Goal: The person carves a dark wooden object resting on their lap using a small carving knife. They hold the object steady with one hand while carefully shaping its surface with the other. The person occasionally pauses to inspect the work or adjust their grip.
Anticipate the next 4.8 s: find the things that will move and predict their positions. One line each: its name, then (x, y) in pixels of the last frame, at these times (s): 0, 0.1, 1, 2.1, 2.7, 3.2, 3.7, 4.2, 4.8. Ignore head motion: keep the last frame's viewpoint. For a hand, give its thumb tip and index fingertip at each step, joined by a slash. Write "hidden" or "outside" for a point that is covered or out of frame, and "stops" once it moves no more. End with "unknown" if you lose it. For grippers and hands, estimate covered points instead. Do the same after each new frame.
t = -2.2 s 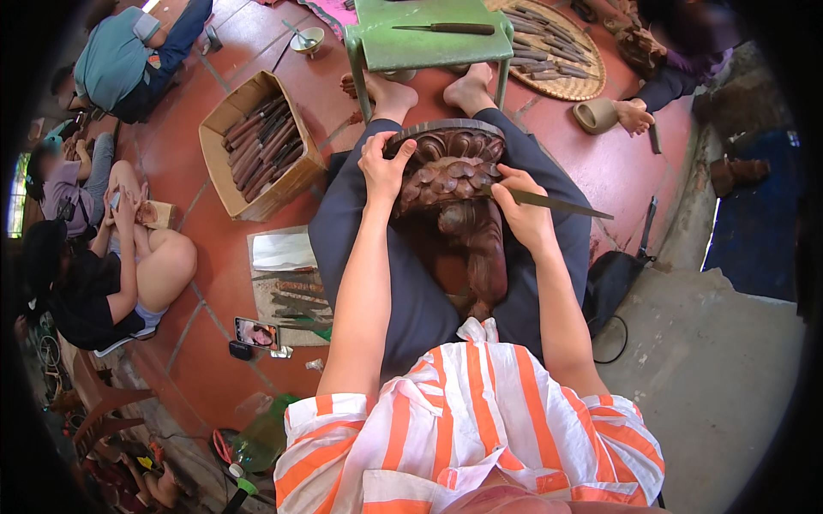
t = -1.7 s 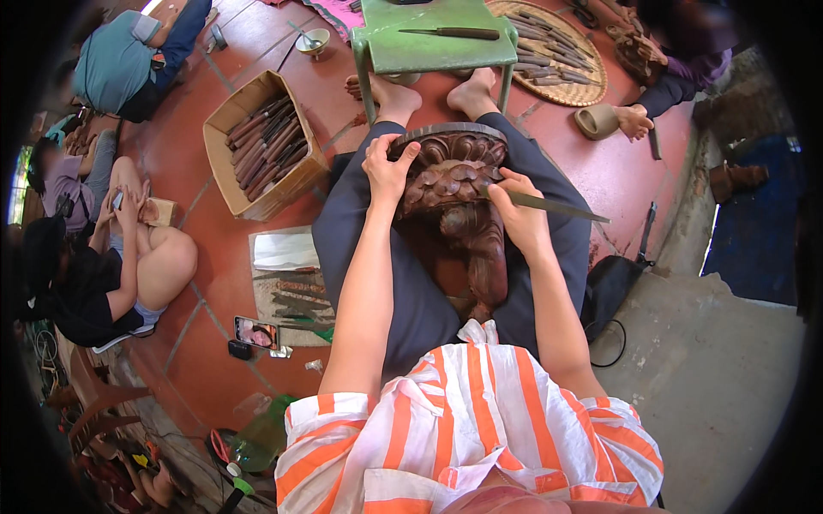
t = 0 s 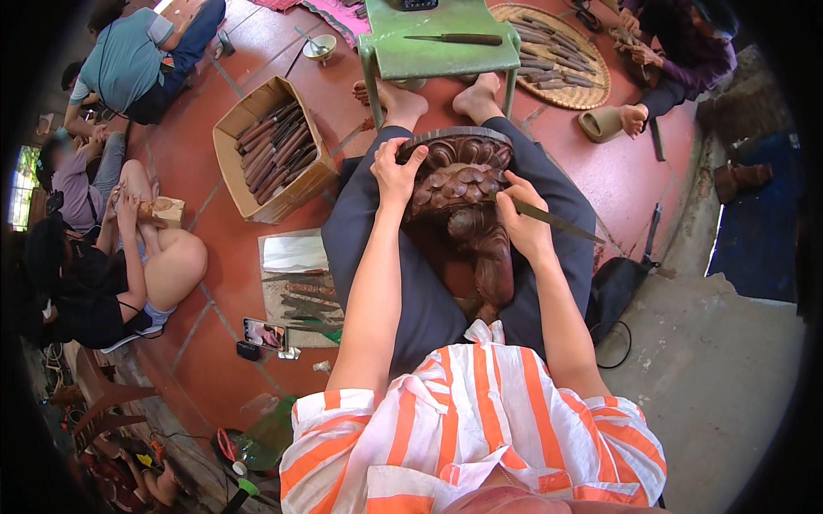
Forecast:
flat metal chisel with pointed tang: (548, 217) (547, 215) (549, 215) (548, 210) (551, 210) (559, 224) (563, 227) (562, 216) (567, 214)
dark carved wooden statue: (468, 206) (468, 205) (468, 205) (469, 206) (467, 205) (469, 205) (482, 206) (481, 209) (484, 213)
left hand: (429, 147)/(409, 144) (428, 147)/(408, 143) (429, 146)/(409, 142) (428, 146)/(408, 142) (427, 145)/(407, 141) (423, 147)/(404, 140) (472, 190)/(452, 140) (462, 203)/(457, 159) (461, 200)/(456, 161)
right hand: (500, 194)/(500, 194) (497, 192)/(497, 193) (500, 191)/(500, 192) (502, 189)/(500, 196) (504, 188)/(498, 196) (529, 201)/(518, 207) (529, 201)/(518, 206) (538, 192)/(531, 199) (550, 194)/(543, 203)

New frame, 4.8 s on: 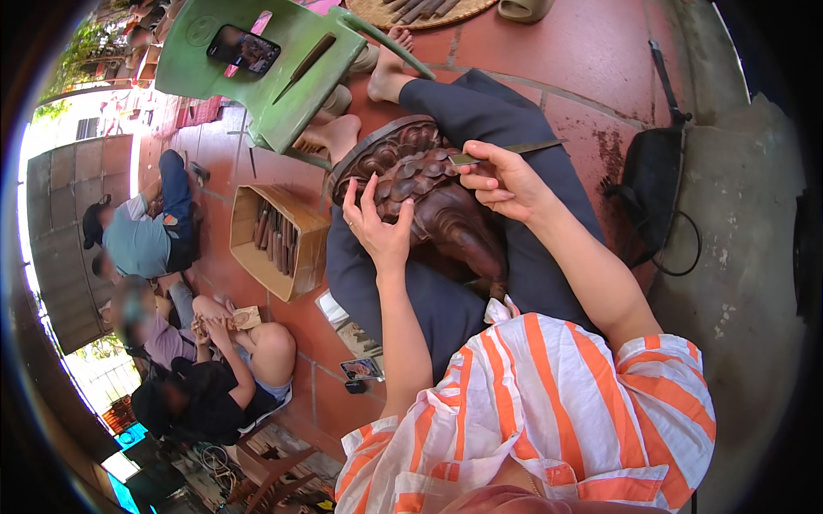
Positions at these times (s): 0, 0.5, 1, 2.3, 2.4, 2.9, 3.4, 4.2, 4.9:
flat metal chisel with pointed tang: (507, 152) (504, 151) (474, 223) (454, 231) (462, 224) (442, 243) (435, 259) (438, 257) (429, 264)
dark carved wooden statue: (435, 199) (422, 201) (397, 212) (393, 216) (396, 209) (396, 212) (400, 206) stops
left hand: (407, 202)/(375, 177) (412, 201)/(376, 178) (487, 243)/(455, 210) (450, 219)/(452, 232) (453, 214)/(452, 221) (447, 227)/(448, 235) (441, 239)/(443, 246) (447, 242)/(443, 249) (437, 247)/(438, 261)
right hand: (472, 146)/(470, 161) (467, 157)/(474, 164) (440, 209)/(436, 195) (441, 198)/(425, 177) (440, 196)/(424, 176) (421, 210)/(419, 187) (413, 223)/(411, 200) (416, 228)/(416, 203) (411, 229)/(409, 206)

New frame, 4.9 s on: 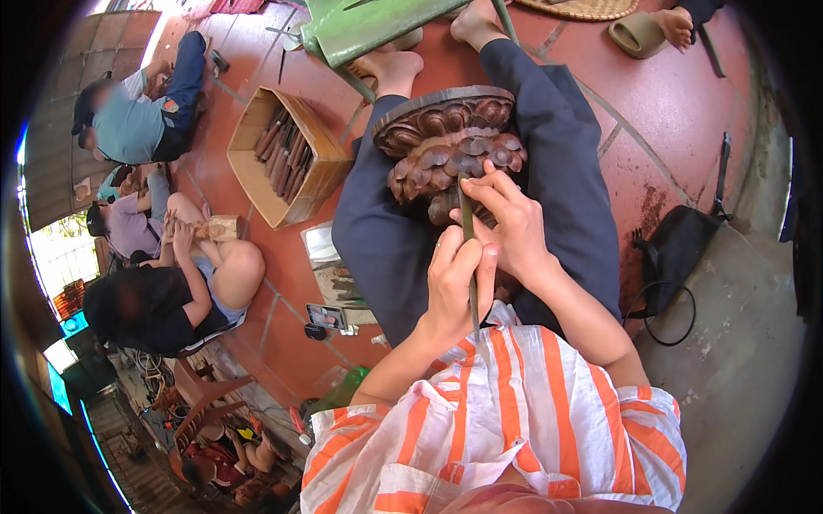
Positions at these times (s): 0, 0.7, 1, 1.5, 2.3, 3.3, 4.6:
flat metal chisel with pointed tang: (471, 257) (479, 257) (478, 257) (469, 271) (515, 246) (518, 243) (509, 249)
dark carved wooden statue: (457, 177) (458, 176) (458, 178) (455, 178) (443, 185) stops
left hand: (488, 245)/(482, 259) (496, 239)/(491, 250) (495, 242)/(490, 253) (489, 257)/(485, 265) (553, 239)/(522, 247) (553, 256)/(526, 259) (546, 242)/(520, 254)
right hand: (460, 211)/(469, 185) (467, 209)/(473, 183) (466, 210)/(467, 183) (462, 221)/(463, 196) (458, 186)/(472, 179) (467, 196)/(476, 195) (462, 185)/(469, 183)

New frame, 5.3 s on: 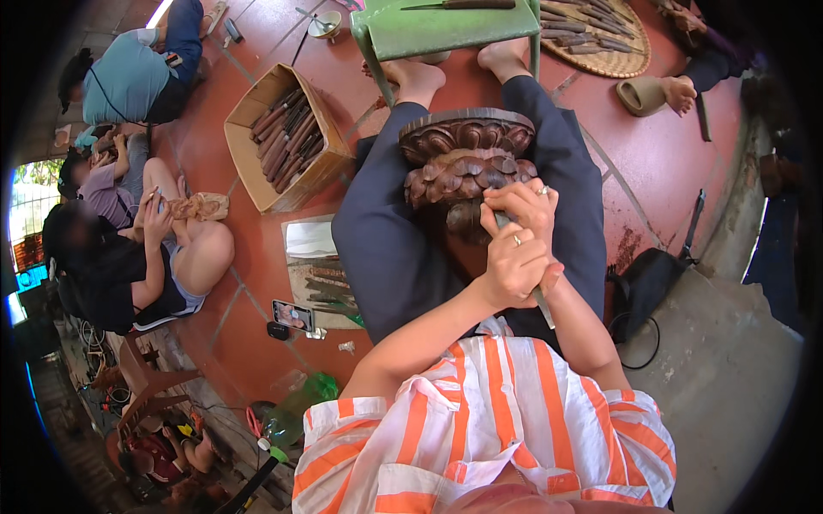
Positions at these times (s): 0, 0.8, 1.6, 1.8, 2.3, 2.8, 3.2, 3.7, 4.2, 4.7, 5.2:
flat metal chisel with pointed tang: (526, 267) (536, 272) (496, 265) (496, 263) (496, 266) (491, 258) (482, 263) (485, 277) (481, 275) (486, 256) (478, 264)
dark carved wooden statue: (468, 190) (474, 190) (484, 192) stops
left hand: (560, 259)/(535, 269) (570, 274)/(544, 277) (519, 253)/(505, 263) (519, 243)/(509, 251) (515, 252)/(506, 262) (513, 241)/(505, 253) (503, 248)/(495, 257) (508, 255)/(496, 266) (502, 258)/(493, 267) (507, 247)/(498, 258) (496, 252)/(493, 265)
right hand: (486, 209)/(493, 205) (494, 217)/(505, 211) (485, 218)/(501, 199) (485, 212)/(501, 193) (480, 220)/(497, 200) (484, 215)/(499, 196) (477, 221)/(493, 200) (473, 233)/(487, 211) (473, 227)/(484, 206) (482, 209)/(494, 190) (479, 219)/(490, 200)

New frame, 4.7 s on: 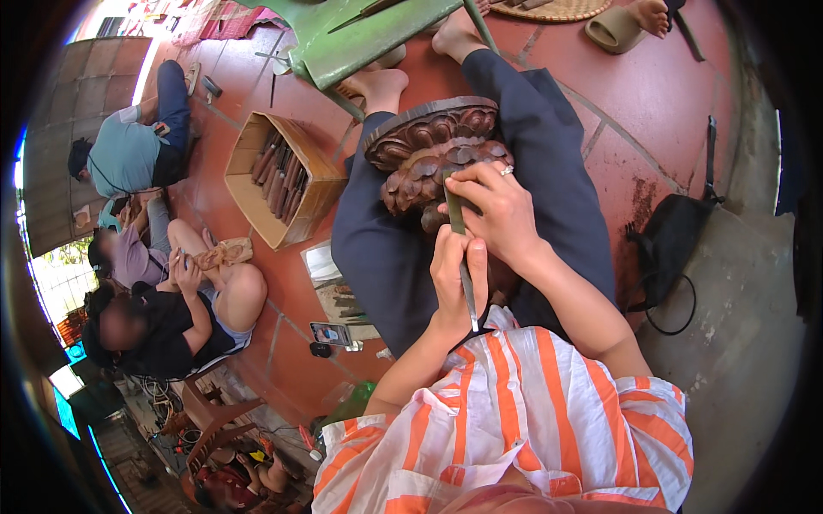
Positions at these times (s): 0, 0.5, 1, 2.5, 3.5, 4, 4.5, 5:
flat metal chisel with pointed tang: (462, 252) (455, 262) (461, 259) (337, 297) (378, 309) hidden hidden hidden
dark carved wooden statue: (447, 184) (446, 187) (446, 186) (443, 193) (440, 196) (439, 197) (441, 193) (420, 215)
left hand: (476, 240)/(475, 251) (465, 248)/(471, 260) (466, 250)/(474, 259) (320, 288)/(342, 289) (363, 299)/(364, 303) (369, 292)/(368, 302) (371, 275)/(375, 284) (389, 248)/(390, 263)
right hand: (451, 205)/(455, 184) (450, 215)/(454, 195) (452, 215)/(456, 194) (444, 298)/(448, 289) (477, 206)/(473, 201) (480, 207)/(474, 204) (482, 204)/(476, 201) (460, 232)/(446, 201)

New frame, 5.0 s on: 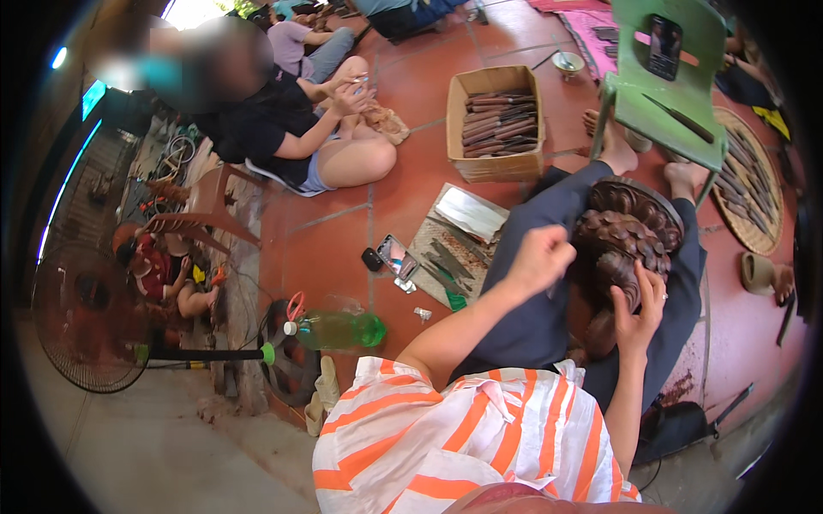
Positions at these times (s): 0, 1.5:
dark metal chisel with wide rounded end: (563, 242) (690, 274)
left hand: (566, 249)/(559, 259) (581, 207)/(551, 183)
right hand: (618, 287)/(638, 261) (655, 255)/(655, 257)

